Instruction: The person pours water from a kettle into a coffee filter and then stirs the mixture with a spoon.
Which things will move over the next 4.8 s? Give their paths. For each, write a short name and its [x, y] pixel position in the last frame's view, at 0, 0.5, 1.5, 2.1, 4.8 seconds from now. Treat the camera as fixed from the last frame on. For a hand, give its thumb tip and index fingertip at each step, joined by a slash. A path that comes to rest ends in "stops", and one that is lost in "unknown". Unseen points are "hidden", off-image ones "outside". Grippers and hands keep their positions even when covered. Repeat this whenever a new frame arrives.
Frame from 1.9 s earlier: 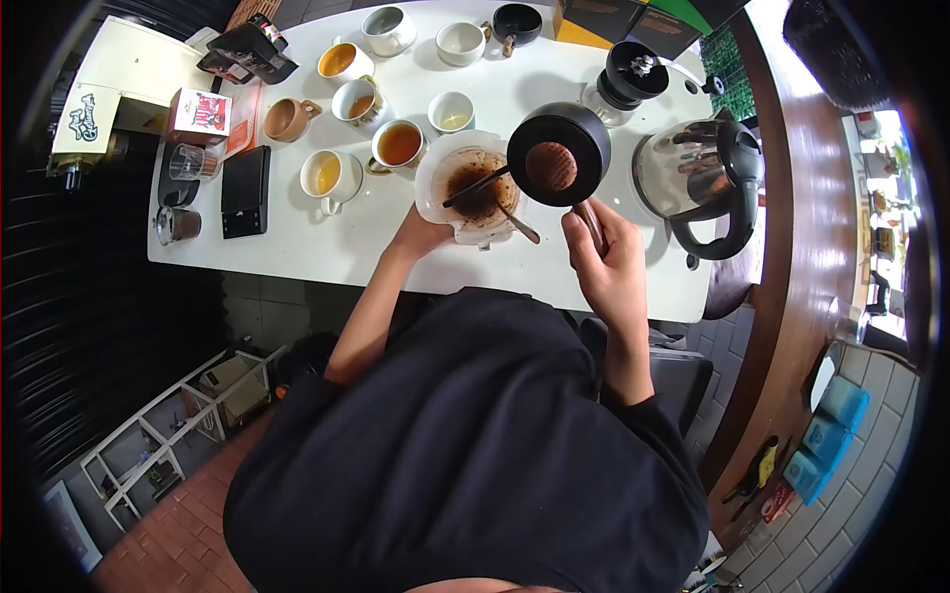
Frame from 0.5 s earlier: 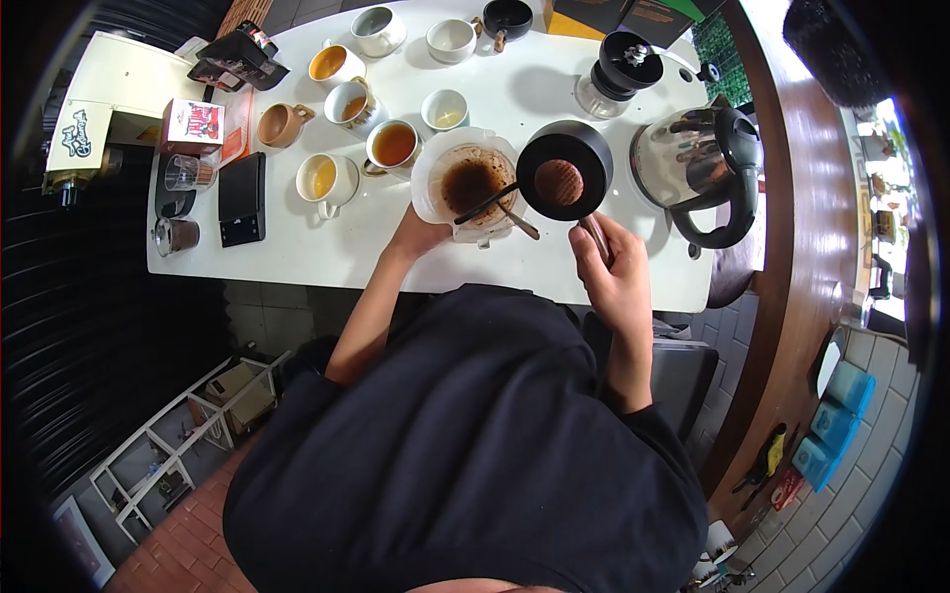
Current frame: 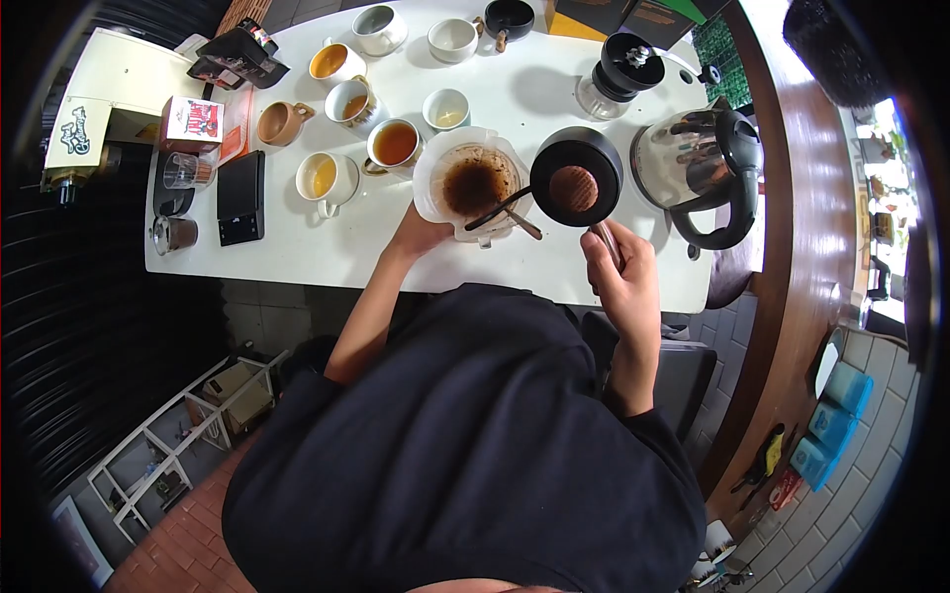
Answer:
black gooseneck kettle: [576, 176] [591, 181] [625, 174] [630, 139] [560, 93]
right hand: [584, 237]/[593, 260] [597, 241]/[602, 264] [626, 229]/[624, 255] [629, 195]/[631, 224] [578, 155]/[585, 178]

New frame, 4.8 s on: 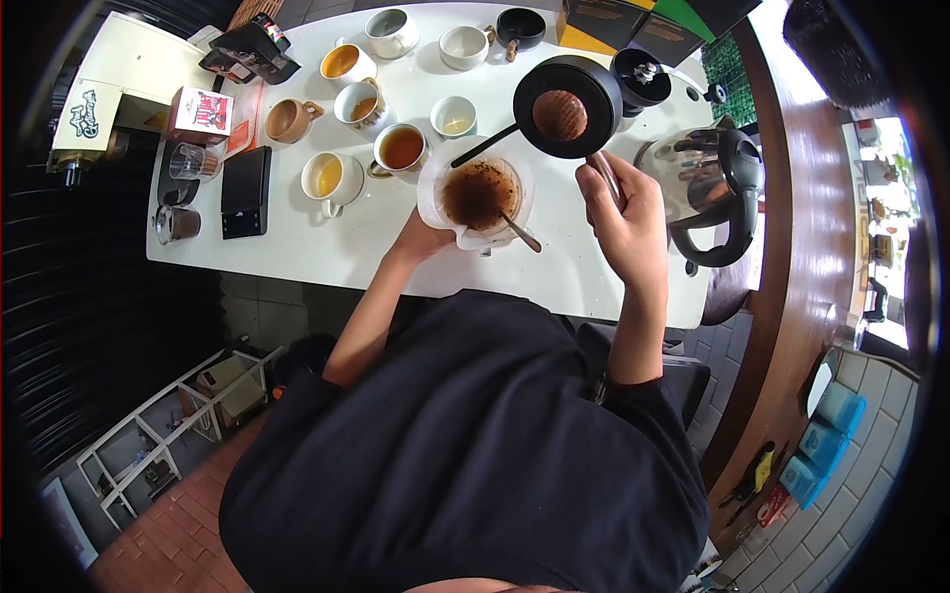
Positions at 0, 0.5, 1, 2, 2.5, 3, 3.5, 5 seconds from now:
black gooseneck kettle: [567, 108] [594, 149] [613, 160] [594, 134] [591, 131] [584, 133] stops
right hand: [581, 170]/[588, 193] [603, 211]/[612, 234] [618, 219]/[625, 243] [604, 199]/[613, 219] [588, 185]/[614, 219] [581, 185]/[608, 224] [581, 189]/[610, 227] [577, 196]/[608, 224]

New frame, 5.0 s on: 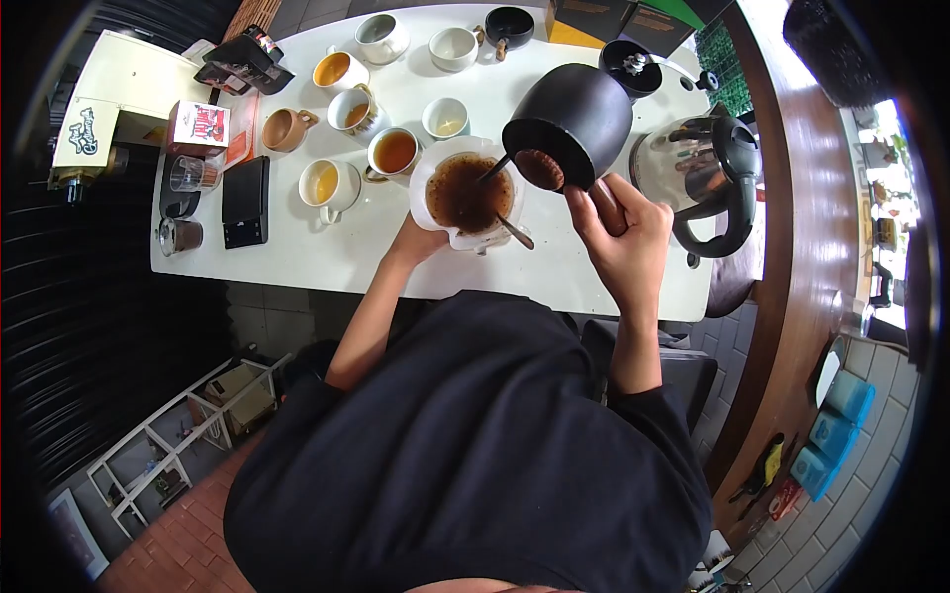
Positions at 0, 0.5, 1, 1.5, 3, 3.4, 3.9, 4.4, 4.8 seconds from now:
black gooseneck kettle: [567, 127] [565, 127] [560, 129] [557, 129] [553, 134] [544, 138] stops
right hand: [565, 190]/[599, 217] [567, 190]/[599, 216] [556, 194]/[595, 220] [553, 198]/[592, 218] [554, 206]/[595, 220] [548, 209]/[589, 218] [550, 211]/[577, 204] [545, 212]/[586, 221] [546, 215]/[589, 220]

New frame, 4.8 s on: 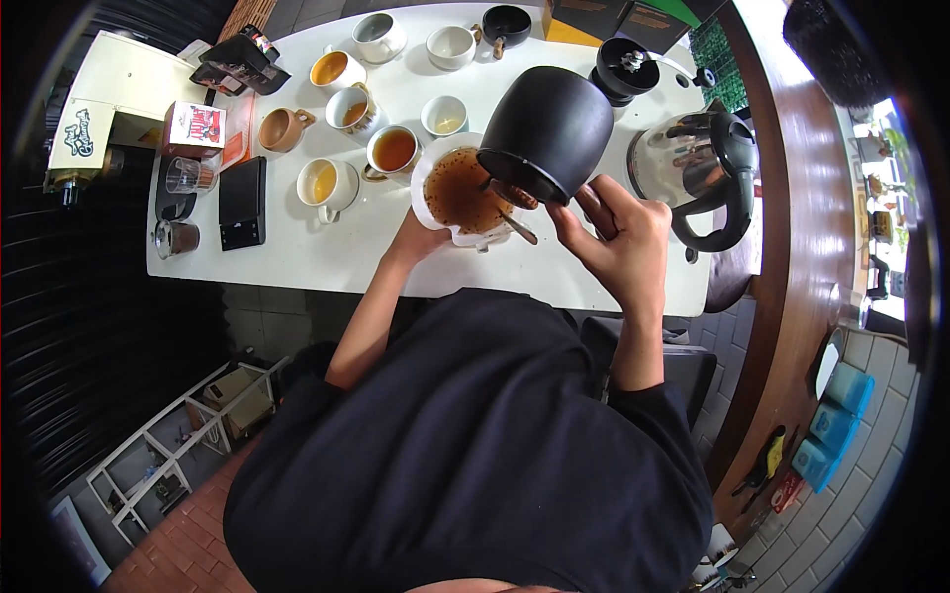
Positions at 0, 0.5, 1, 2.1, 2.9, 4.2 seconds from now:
black gooseneck kettle: [546, 133] [563, 126] [561, 111] [635, 186] [638, 216] [622, 201]
white coffee dripper with filter on glass carafe: hidden [465, 188] [464, 188] [457, 185] [442, 182] [472, 190]
right hand: [550, 210]/[592, 215] [563, 210]/[608, 216] [568, 198]/[616, 205] [646, 217]/[630, 254] [639, 237]/[621, 260] [630, 224]/[612, 245]

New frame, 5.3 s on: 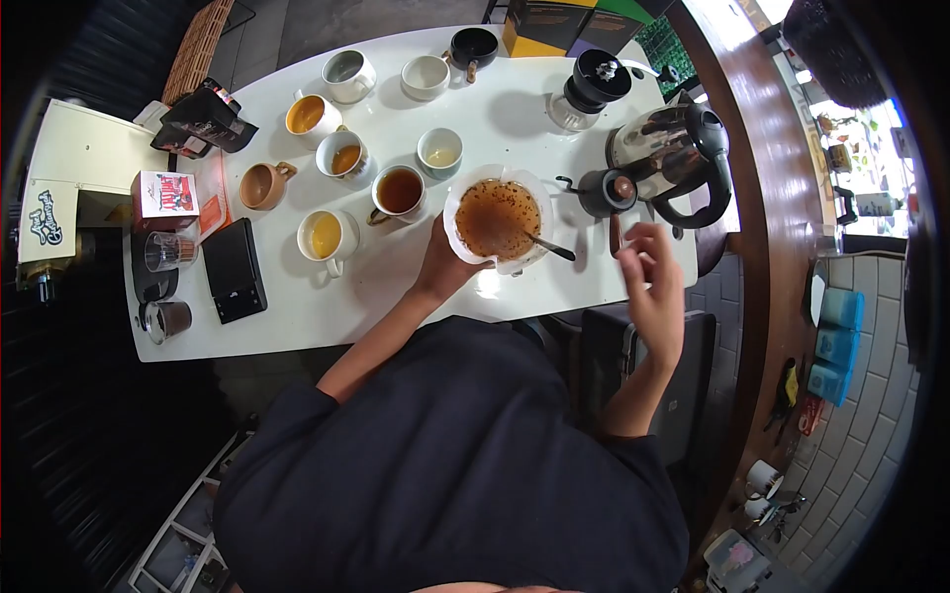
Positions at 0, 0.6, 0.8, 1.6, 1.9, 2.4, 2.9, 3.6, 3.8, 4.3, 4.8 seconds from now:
metal spoon: [549, 246] [537, 237] [523, 221] [523, 217] [528, 219] [533, 223] [525, 219] [514, 229] [522, 232] [517, 241] [533, 238]
right hand: [619, 246]/[632, 240] [557, 245]/[559, 236] [540, 225]/[539, 213] [538, 213]/[530, 206] [552, 209]/[546, 206] [574, 200]/[560, 200] [563, 239]/[555, 227] [530, 243]/[527, 229] [541, 240]/[542, 229] [531, 251]/[536, 241] [556, 233]/[562, 234]

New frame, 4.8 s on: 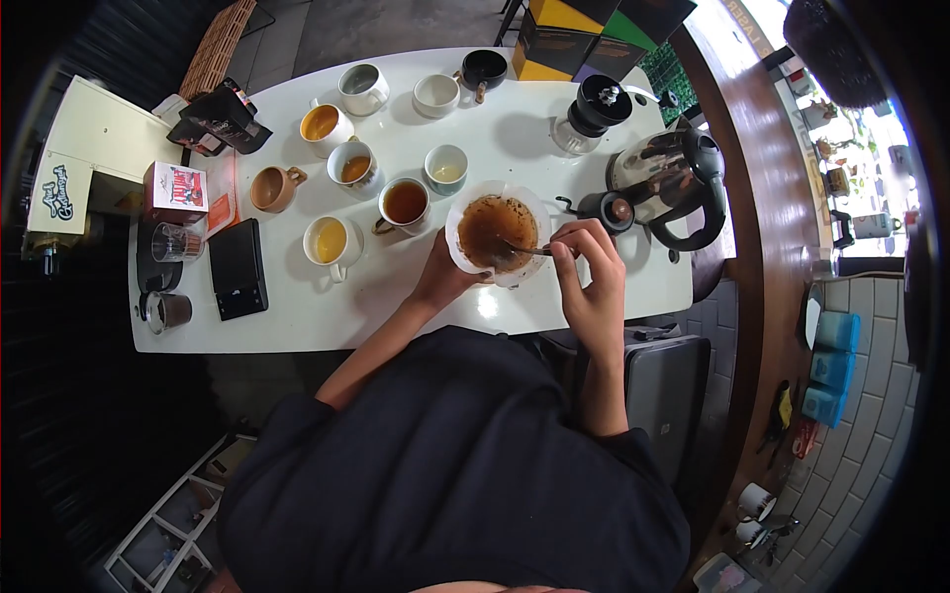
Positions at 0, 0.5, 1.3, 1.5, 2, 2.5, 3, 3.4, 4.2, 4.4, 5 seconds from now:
metal spoon: [530, 251] [536, 242] [553, 234] stops
right hand: [551, 246]/[557, 248] [558, 237]/[569, 245] [581, 243]/[597, 211] [575, 243]/[587, 233] [575, 241]/[584, 242] [603, 225]/[602, 244] [595, 228]/[601, 234] [597, 227]/[594, 228] [595, 235]/[596, 235] [594, 239]/[595, 237] [588, 243]/[593, 240]

